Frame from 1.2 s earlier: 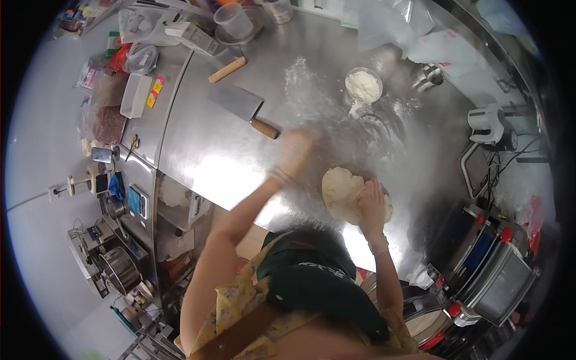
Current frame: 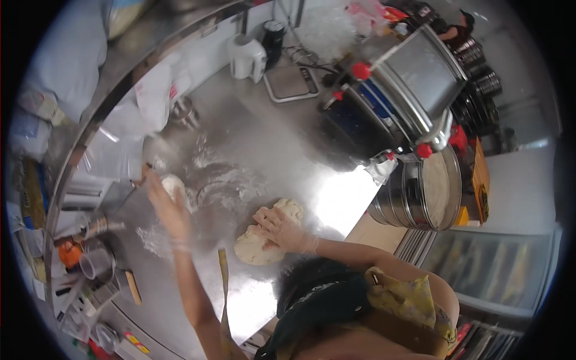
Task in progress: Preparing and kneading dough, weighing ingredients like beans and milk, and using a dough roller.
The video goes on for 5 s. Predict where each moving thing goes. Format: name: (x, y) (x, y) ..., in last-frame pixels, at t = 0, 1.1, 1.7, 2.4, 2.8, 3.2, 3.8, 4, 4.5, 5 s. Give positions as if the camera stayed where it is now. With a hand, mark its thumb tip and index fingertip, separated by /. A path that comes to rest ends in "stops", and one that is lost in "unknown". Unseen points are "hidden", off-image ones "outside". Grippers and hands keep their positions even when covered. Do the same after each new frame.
large red adjustment knob: (361, 70) (337, 72) (341, 76) (344, 69) (345, 73) stops
left hand: (177, 189)/(155, 171) (328, 79)/(324, 65) (337, 82)/(326, 72) (341, 71)/(335, 76) (346, 73)/(328, 69) (349, 73)/(331, 70) (346, 71)/(332, 75) (348, 72)/(331, 73) (348, 71)/(330, 76) (351, 77)/(338, 72)
right hand: (266, 250)/(255, 228) (436, 131)/(439, 121) (433, 138)/(436, 126) stops

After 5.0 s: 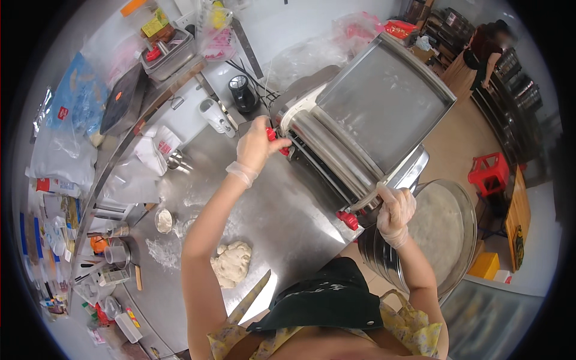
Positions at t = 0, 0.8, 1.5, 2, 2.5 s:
left hand: (282, 133)/(271, 130) (358, 224)/(343, 205) (363, 221)/(347, 206) (364, 225)/(354, 211) (356, 226)/(348, 208)
right hand: (386, 200)/(382, 186) (380, 181)/(378, 174) (387, 174)/(381, 167) (393, 177)/(386, 168) (400, 177)/(394, 169)

